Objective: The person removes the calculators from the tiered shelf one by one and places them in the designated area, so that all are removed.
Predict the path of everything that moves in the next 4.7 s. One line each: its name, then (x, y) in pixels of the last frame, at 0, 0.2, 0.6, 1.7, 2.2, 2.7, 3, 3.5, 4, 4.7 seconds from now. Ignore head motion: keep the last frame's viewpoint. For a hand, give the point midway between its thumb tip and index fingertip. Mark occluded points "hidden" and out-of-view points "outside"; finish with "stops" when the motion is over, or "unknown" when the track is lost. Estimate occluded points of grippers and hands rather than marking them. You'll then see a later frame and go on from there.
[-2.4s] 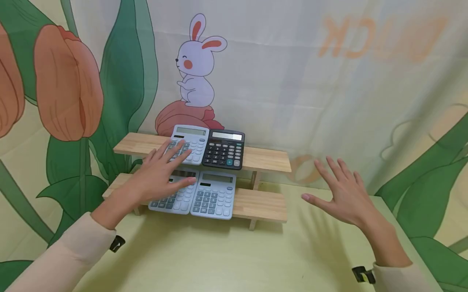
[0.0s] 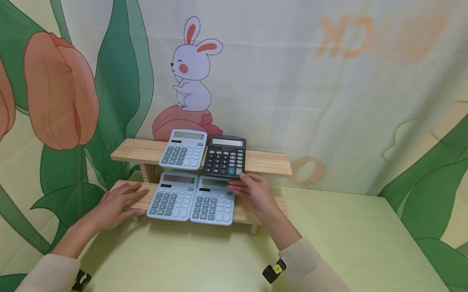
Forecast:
black calculator: (225, 157) (227, 158) (227, 159) (287, 160) (314, 175) (319, 198) (314, 205) (311, 209) stops
right hand: (237, 172) (238, 174) (240, 169) (297, 173) (322, 185) (327, 204) (323, 210) (322, 213) (323, 214) (327, 212)

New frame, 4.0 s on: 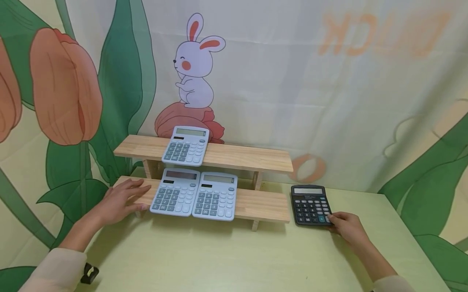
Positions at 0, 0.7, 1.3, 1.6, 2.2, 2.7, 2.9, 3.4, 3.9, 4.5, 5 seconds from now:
light blue calculator: (186, 146) (186, 146) (186, 146) (186, 146) (186, 146) (186, 146) (187, 146) (199, 152) (202, 158) (203, 159) (214, 155)
right hand: (322, 210) (326, 209) (294, 187) (264, 179) (216, 168) (198, 162) (198, 160) (212, 164) (213, 173) (215, 168) (229, 163)

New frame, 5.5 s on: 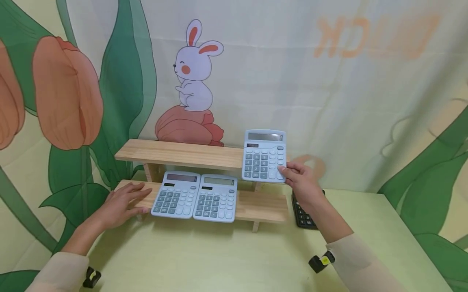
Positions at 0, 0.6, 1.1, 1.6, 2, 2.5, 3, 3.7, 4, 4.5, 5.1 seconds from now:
light blue calculator: (265, 156) (331, 173) (350, 200) (350, 208) stops
right hand: (275, 164) (336, 180) (354, 204) (357, 208) (357, 209) (356, 210) (350, 201) (280, 196) (247, 210) (230, 217) (229, 219)

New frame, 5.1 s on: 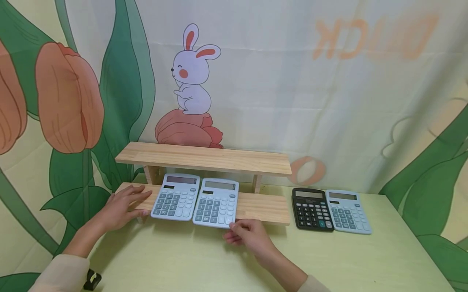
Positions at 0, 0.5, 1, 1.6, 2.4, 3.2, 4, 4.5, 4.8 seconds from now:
light blue calculator: (216, 203) (219, 207) (218, 207) (220, 208) (278, 219) hidden (324, 242) stops
right hand: (229, 220) (232, 224) (232, 216) (234, 215) (289, 224) unknown

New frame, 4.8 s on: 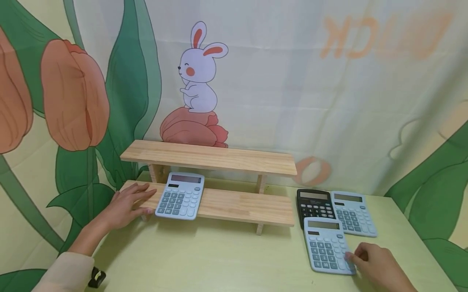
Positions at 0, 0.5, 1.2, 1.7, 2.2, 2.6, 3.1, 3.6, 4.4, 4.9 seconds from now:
light blue calculator: (181, 196) (181, 196) (181, 196) (181, 196) (180, 196) (182, 201) (183, 204) (182, 202) (209, 201) (280, 203)
right hand: (337, 247) (286, 213) (215, 198) (197, 212) (193, 212) (195, 219) (196, 221) (196, 213) (227, 210) (291, 211)

